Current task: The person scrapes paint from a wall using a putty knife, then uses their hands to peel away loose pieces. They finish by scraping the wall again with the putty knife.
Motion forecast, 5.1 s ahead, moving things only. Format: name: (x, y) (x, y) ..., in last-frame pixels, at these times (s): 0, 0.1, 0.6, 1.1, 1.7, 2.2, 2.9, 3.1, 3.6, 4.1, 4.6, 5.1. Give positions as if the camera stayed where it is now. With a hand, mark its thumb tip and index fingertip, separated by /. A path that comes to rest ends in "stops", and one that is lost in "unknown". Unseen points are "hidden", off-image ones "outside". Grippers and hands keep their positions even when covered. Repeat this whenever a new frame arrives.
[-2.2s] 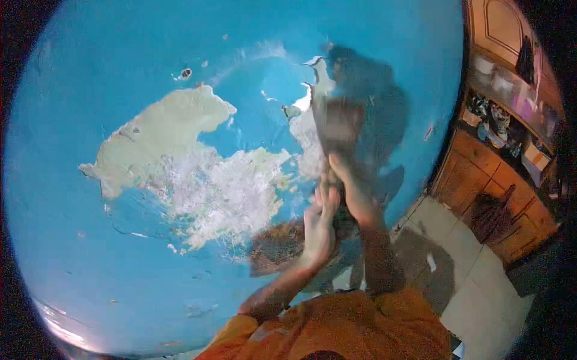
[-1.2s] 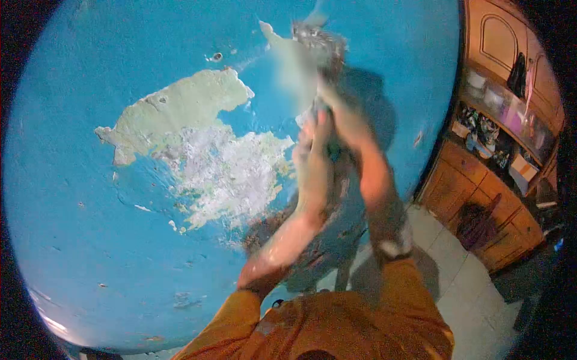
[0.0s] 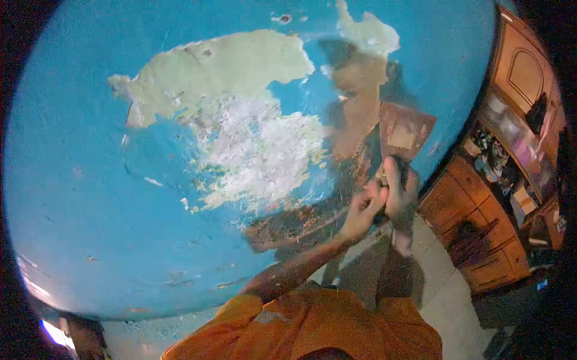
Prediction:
metal putty knife with dark handle: (398, 153) (368, 142) (353, 151) (353, 167) (311, 148) (307, 168) (318, 187) (312, 191) (303, 174) (294, 174) (304, 154) (307, 88)
left hand: (380, 190)/(378, 192) (362, 179)/(369, 182) (356, 186)/(361, 184) (345, 197)/(348, 192) (310, 197)/(323, 194) (307, 212)/(317, 210) (330, 216)/(332, 202) (334, 186)/(344, 183) (317, 160)/(329, 169) (310, 162)/(323, 172) (321, 131)/(330, 137) (322, 72)/(351, 89)
right hand: (375, 172)/(374, 171) (361, 152)/(365, 153) (350, 160)/(349, 170) (344, 168)/(340, 174) (303, 167)/(307, 178) (300, 183)/(300, 188) (339, 236)/(346, 205) (333, 237)/(334, 207) (314, 220)/(315, 200) (312, 220)/(316, 200) (323, 200)/(330, 176) (332, 170)/(344, 122)

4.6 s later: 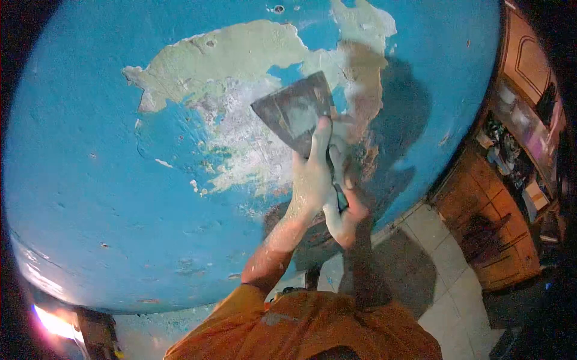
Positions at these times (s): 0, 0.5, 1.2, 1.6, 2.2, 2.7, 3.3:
metal putty knife with dark handle: (307, 135) (304, 70) (310, 68) (297, 81) (327, 53) (325, 31) (301, 166)
left hand: (321, 111)/(332, 119) (316, 54)/(346, 69) (312, 67)/(353, 85) (300, 57)/(329, 59) (341, 45)/(363, 53) (332, 32)/(358, 52) (303, 149)/(331, 153)
right hand: (326, 180)/(333, 156) (332, 148)/(342, 101) (335, 142)/(347, 101) (336, 149)/(346, 95) (362, 127)/(367, 93) (365, 107)/(371, 81) (324, 206)/(332, 174)

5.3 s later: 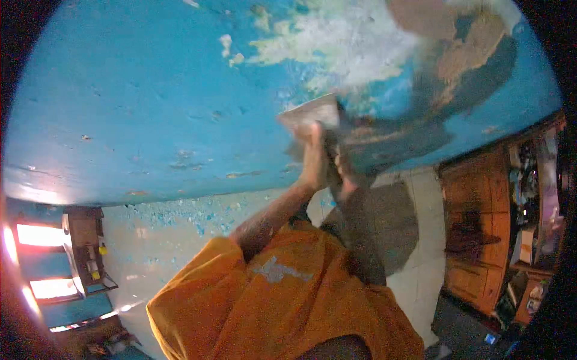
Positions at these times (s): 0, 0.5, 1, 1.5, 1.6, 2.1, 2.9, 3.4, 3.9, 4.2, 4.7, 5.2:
metal putty knife with dark handle: (317, 130) (312, 139) (321, 138) (321, 158) (323, 156) (314, 149) (318, 143) (306, 147) (356, 131) (326, 140) (365, 137) (359, 133)
left hand: (331, 139)/(331, 133) (312, 128)/(322, 137) (329, 135)/(332, 141) (323, 154)/(323, 162) (328, 159)/(322, 170) (299, 170)/(299, 163) (294, 165)/(290, 156) (292, 169)/(287, 162) (328, 160)/(322, 158) (316, 167)/(310, 169) (351, 166)/(339, 173) (347, 174)/(329, 172)
right hand: (325, 163)/(336, 138) (307, 170)/(320, 146) (313, 167)/(330, 147) (309, 185)/(322, 171) (304, 182)/(310, 171) (295, 176)/(299, 169) (295, 154)/(288, 152) (302, 156)/(294, 155) (352, 141)/(341, 138) (318, 149)/(311, 145) (362, 140)/(352, 145) (363, 137)/(344, 147)

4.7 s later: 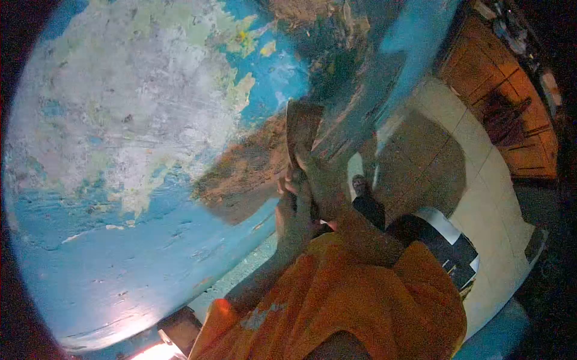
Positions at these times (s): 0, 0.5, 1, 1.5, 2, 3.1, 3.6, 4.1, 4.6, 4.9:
metal putty knife with dark handle: (301, 144) (286, 150) (286, 159) (273, 110) (274, 152) (251, 167) (261, 153) (237, 135) (288, 138) (286, 146)
left hand: (307, 187)/(307, 195) (309, 198)/(296, 204) (286, 180)/(286, 174) (270, 182)/(282, 190) (288, 210)/(289, 209) (269, 211)/(268, 203) (281, 191)/(277, 186) (264, 184)/(263, 185) (299, 191)/(290, 195) (298, 190)/(285, 186)
right hand: (296, 153)/(290, 168) (286, 158)/(280, 181) (284, 159)/(279, 176) (270, 116)/(261, 147) (271, 161)/(269, 193) (249, 176)/(254, 210) (257, 161)/(256, 165) (240, 166)/(231, 142) (274, 159)/(267, 169) (301, 143)/(289, 175)

